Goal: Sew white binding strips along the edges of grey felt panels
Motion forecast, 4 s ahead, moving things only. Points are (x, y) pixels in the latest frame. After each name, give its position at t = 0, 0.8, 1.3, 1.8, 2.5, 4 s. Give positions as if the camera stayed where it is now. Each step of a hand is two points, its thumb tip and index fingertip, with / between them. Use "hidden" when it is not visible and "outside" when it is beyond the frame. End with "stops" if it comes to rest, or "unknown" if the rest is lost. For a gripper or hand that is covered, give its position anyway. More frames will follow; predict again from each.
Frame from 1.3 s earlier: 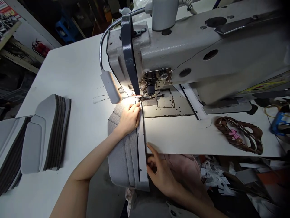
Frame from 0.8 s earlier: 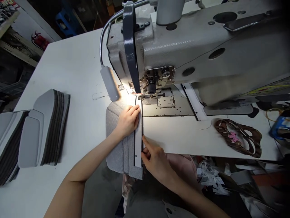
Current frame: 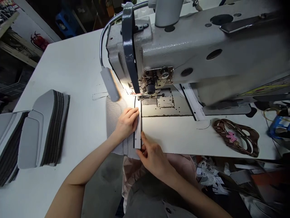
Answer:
small grey felt panel: (119, 124) (119, 109) (121, 108) (121, 106) (123, 99) (124, 90)
white binding strip: (138, 121) (138, 111) (138, 107) (138, 106) (138, 101) hidden
left hand: (137, 116)/(142, 112) (136, 112)/(142, 109) (138, 123)/(141, 121) (136, 128)/(141, 126) (133, 115)/(140, 114) (135, 99)/(137, 100)
right hand: (139, 147)/(139, 130) (138, 136)/(139, 123) (144, 131)/(139, 133) (145, 132)/(143, 137) (147, 122)/(141, 123) (146, 109)/(142, 108)

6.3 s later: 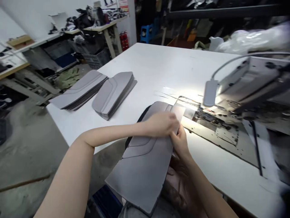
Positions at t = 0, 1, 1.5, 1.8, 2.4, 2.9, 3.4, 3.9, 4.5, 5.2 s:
large grey felt panel: (146, 157) (170, 150) (171, 149) (171, 151) (172, 147) (165, 148) (168, 149) (173, 149) (175, 140) (178, 131)
white binding strip: hidden (282, 152) (282, 152) (282, 152) (287, 143) (236, 180) (199, 160) (193, 153) (196, 145) (199, 134)
right hand: (166, 126)/(169, 122) (199, 135)/(191, 139) (202, 134)/(193, 139) (198, 135)/(190, 137) (275, 156)/(271, 155) (215, 135)/(207, 130) (200, 131)/(191, 129) (189, 149)/(194, 133) (193, 144)/(192, 130) (189, 144)/(190, 131)

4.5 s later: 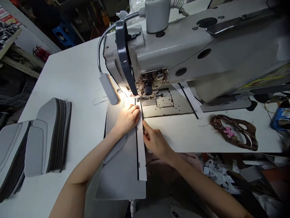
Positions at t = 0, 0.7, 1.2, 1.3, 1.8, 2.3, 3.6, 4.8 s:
large grey felt panel: (121, 151) (121, 139) (122, 131) (122, 130) (120, 119) (119, 111) (121, 107) (119, 97)
white binding strip: (141, 139) (139, 127) (140, 119) (140, 118) (141, 113) (139, 109) (139, 107) (138, 100)
left hand: (139, 112)/(140, 113) (139, 113)/(141, 113) (139, 112)/(140, 112) (139, 112)/(141, 112) (138, 111)/(139, 115) (138, 107)/(138, 111) (136, 119)/(142, 117) (134, 104)/(137, 105)
right hand: (145, 134)/(139, 120) (143, 136)/(140, 122) (145, 140)/(142, 123) (145, 138)/(142, 122) (142, 136)/(147, 115) (140, 125)/(147, 106) (147, 126)/(144, 130) (145, 112)/(139, 107)

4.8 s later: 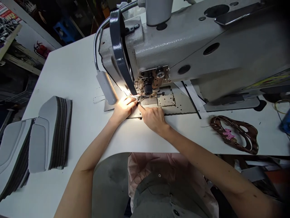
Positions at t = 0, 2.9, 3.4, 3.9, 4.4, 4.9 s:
bundle of orange strips: hidden hidden hidden hidden outside (194, 170)
left hand: (134, 103)/(138, 103) outside (185, 149)/(195, 143) (206, 153)/(219, 150) unknown

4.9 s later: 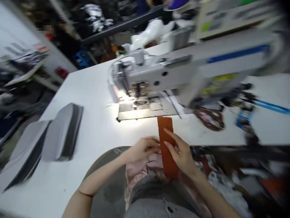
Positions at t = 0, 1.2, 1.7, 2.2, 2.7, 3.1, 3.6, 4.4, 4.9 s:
small grey felt panel: (58, 132) (93, 149) (111, 140) (117, 132) (118, 133) (119, 133) (124, 136) (114, 132) (118, 131)
white binding strip: hidden (173, 104) (173, 104) (173, 104) (173, 104) (173, 104) (173, 102) (132, 140) (134, 141)
left hand: (160, 146)/(161, 147) (114, 110)/(117, 114) (128, 112)/(127, 110) (131, 109)/(129, 108) (131, 105)/(130, 106) (131, 116)/(136, 113) stops
right hand: (165, 140)/(161, 129) (123, 128)/(122, 113) (131, 131)/(127, 121) (133, 128)/(130, 120) (135, 124)/(133, 117) (134, 125)/(132, 117) (180, 112)/(178, 112) (132, 169)/(129, 167) (138, 162)/(139, 163)

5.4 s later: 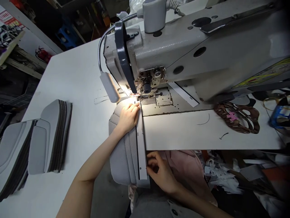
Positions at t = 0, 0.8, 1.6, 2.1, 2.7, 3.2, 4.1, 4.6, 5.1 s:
small grey felt panel: (125, 144) (123, 132) (121, 120) (121, 113) (122, 112) (122, 110) (123, 103) (124, 99) (125, 96)
white binding strip: (141, 138) (139, 128) (138, 118) (138, 112) (138, 111) (138, 110) (138, 105) (138, 103) hidden
left hand: (138, 111)/(140, 111) (139, 121)/(144, 116) (138, 112)/(142, 110) (138, 113)/(142, 111) (137, 128)/(143, 125) (138, 131)/(143, 129) (133, 118)/(142, 114) (134, 109)/(140, 107) (133, 105)/(137, 105)
right hand: (148, 166)/(146, 158) (145, 151)/(141, 134) (140, 143)/(142, 129) (141, 132)/(138, 121) (146, 133)/(143, 136) (147, 134)/(146, 138) (148, 122)/(146, 127) (148, 115)/(144, 117) (147, 108)/(141, 106)

